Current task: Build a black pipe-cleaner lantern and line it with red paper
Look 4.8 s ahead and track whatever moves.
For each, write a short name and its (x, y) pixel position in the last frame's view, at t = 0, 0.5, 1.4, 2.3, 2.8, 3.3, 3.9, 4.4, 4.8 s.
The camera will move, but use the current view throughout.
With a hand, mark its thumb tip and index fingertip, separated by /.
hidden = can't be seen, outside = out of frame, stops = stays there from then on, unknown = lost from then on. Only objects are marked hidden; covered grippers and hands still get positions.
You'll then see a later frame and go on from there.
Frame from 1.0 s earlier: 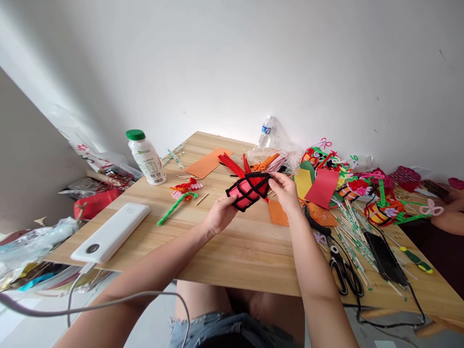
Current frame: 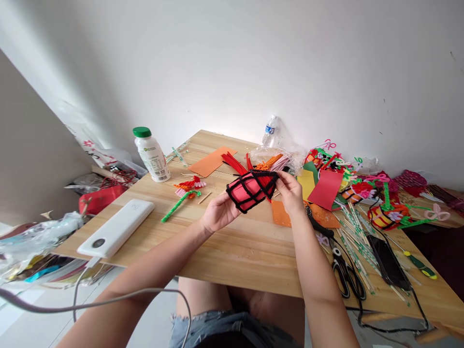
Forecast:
black pipe-cleaner lantern with red lining: (252, 190) (257, 188) (251, 192) (247, 198) (247, 198) (247, 198) (257, 207) (283, 215) (286, 217)
black hot glue gun: (320, 227) (320, 227) (320, 227) (320, 227) (320, 227) (323, 226) (326, 225) (316, 232) (343, 232)
glue-spotted orange paper sheet: (301, 215) (301, 215) (301, 215) (301, 215) (301, 215) (301, 215) (303, 222) (303, 228) (309, 226)
left hand: (233, 192)/(239, 182) (233, 195)/(241, 191) (242, 191)/(251, 186) (236, 192)/(245, 187) (236, 191)/(245, 187) (236, 191)/(245, 185) (244, 198)/(254, 194) (277, 207)/(284, 202) (278, 209)/(286, 206)
right hand: (276, 179)/(274, 172) (279, 177)/(276, 172) (272, 179)/(270, 177) (274, 200)/(274, 204) (323, 235)/(316, 223) unknown

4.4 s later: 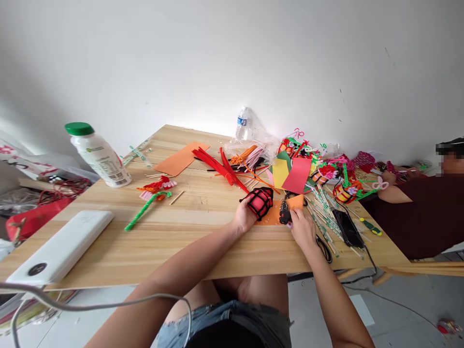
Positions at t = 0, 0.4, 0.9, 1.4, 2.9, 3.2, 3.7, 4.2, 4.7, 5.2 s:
black pipe-cleaner lantern with red lining: (260, 202) (263, 204) (260, 197) (228, 191) (234, 201) stops
black hot glue gun: (286, 212) (306, 207) (411, 206) (245, 188) (245, 203) (243, 202) (240, 202) (238, 203) (241, 203) (242, 203)
left hand: (254, 195)/(260, 190) (254, 197)/(262, 193) (251, 190)/(258, 186) (221, 183)/(229, 179) (229, 192)/(234, 189) stops
right hand: (295, 222)/(290, 211) (307, 213)/(305, 205) (394, 205)/(397, 200) (259, 199)/(252, 196) (254, 212)/(249, 213) (252, 209)/(248, 213) (250, 207)/(250, 214) (249, 209)/(250, 213) (253, 210)/(251, 212) (257, 210)/(254, 213)

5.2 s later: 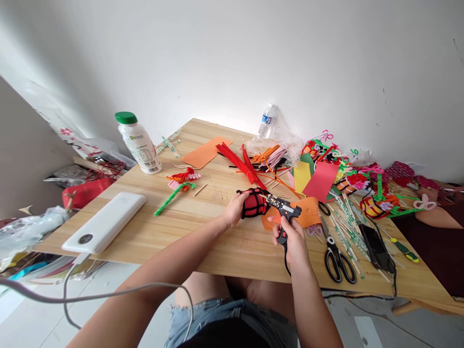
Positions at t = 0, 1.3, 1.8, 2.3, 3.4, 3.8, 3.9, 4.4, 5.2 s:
black hot glue gun: (285, 213) (280, 220) (280, 220) (283, 222) (285, 222) (286, 224) (290, 226) (311, 235) (301, 235)
left hand: (250, 192)/(256, 190) (245, 192)/(253, 193) (246, 192)/(253, 192) (245, 192)/(253, 192) (256, 201)/(259, 194) (256, 202)/(257, 193) (255, 201)/(256, 194) (257, 203)/(258, 198) (261, 202)/(261, 200)
right hand: (281, 215)/(276, 218) (278, 225)/(273, 227) (278, 226)/(276, 229) (280, 227)/(276, 228) (281, 226)/(276, 227) (282, 229)/(277, 230) (285, 230)/(280, 231) (314, 244)/(302, 232) (304, 243)/(294, 234)

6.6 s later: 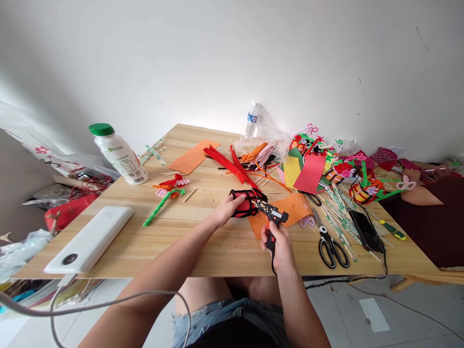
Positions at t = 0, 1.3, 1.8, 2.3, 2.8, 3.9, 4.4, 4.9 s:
black pipe-cleaner lantern with red lining: (247, 203) (248, 203) (252, 204) (253, 201) (253, 203) (256, 208) stops
black hot glue gun: (273, 217) (280, 219) (291, 219) (295, 220) (294, 220) (292, 221) (311, 227) (311, 215)
left hand: (249, 194)/(250, 197) (249, 194)/(250, 197) (242, 216)/(242, 208) (241, 207)/(241, 209) (239, 213)/(242, 212) (251, 205)/(256, 204) (251, 204)/(254, 205) (247, 201)/(250, 199)
right hand: (270, 220)/(267, 223) (277, 223)/(272, 224) (293, 225)/(285, 218) (296, 227)/(289, 220) (294, 227)/(287, 221) (293, 228)/(286, 221) (310, 235)/(301, 228) (310, 226)/(314, 211)

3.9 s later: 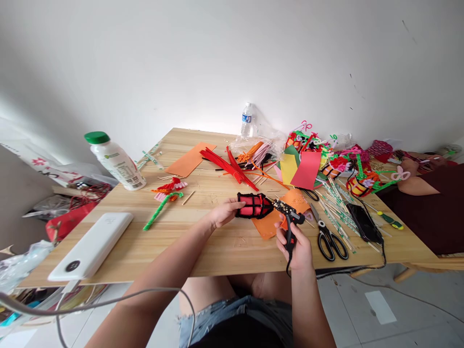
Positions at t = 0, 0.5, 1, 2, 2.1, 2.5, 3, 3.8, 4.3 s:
black pipe-cleaner lantern with red lining: (254, 206) (254, 206) (252, 205) (246, 191) (249, 192) (260, 203) (262, 211) stops
black hot glue gun: (289, 217) (306, 221) (307, 210) (287, 215) (286, 215) hidden hidden hidden hidden
left hand: (248, 203)/(253, 202) (248, 203)/(252, 203) (244, 200)/(247, 198) (233, 188)/(239, 185) (235, 190)/(241, 188) (247, 203)/(250, 204) (250, 205)/(257, 207) (251, 202)/(259, 203) (250, 201)/(258, 203)
right hand: (290, 223)/(283, 217) (306, 228)/(297, 222) (307, 221)/(310, 205) (286, 218)/(293, 216) (289, 216)/(293, 213) (280, 209)/(285, 199) (286, 212)/(289, 205) (288, 220)/(291, 210) (287, 218)/(291, 210)

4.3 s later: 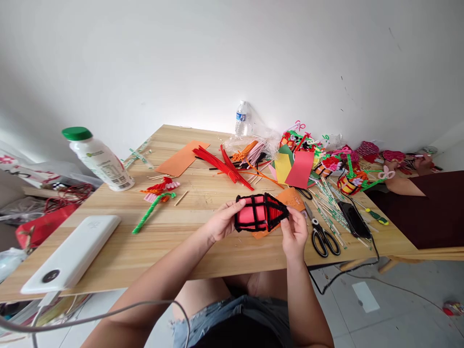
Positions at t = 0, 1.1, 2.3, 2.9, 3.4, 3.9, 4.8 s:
black pipe-cleaner lantern with red lining: (260, 213) (270, 208) (267, 211) (265, 211) (262, 211) (260, 214) (259, 216)
left hand: (247, 201)/(254, 203) (257, 223)/(260, 222) (254, 214)/(260, 216) (257, 221)/(257, 222) (252, 205)/(253, 216) (251, 205)/(256, 205) (251, 202)/(254, 205)

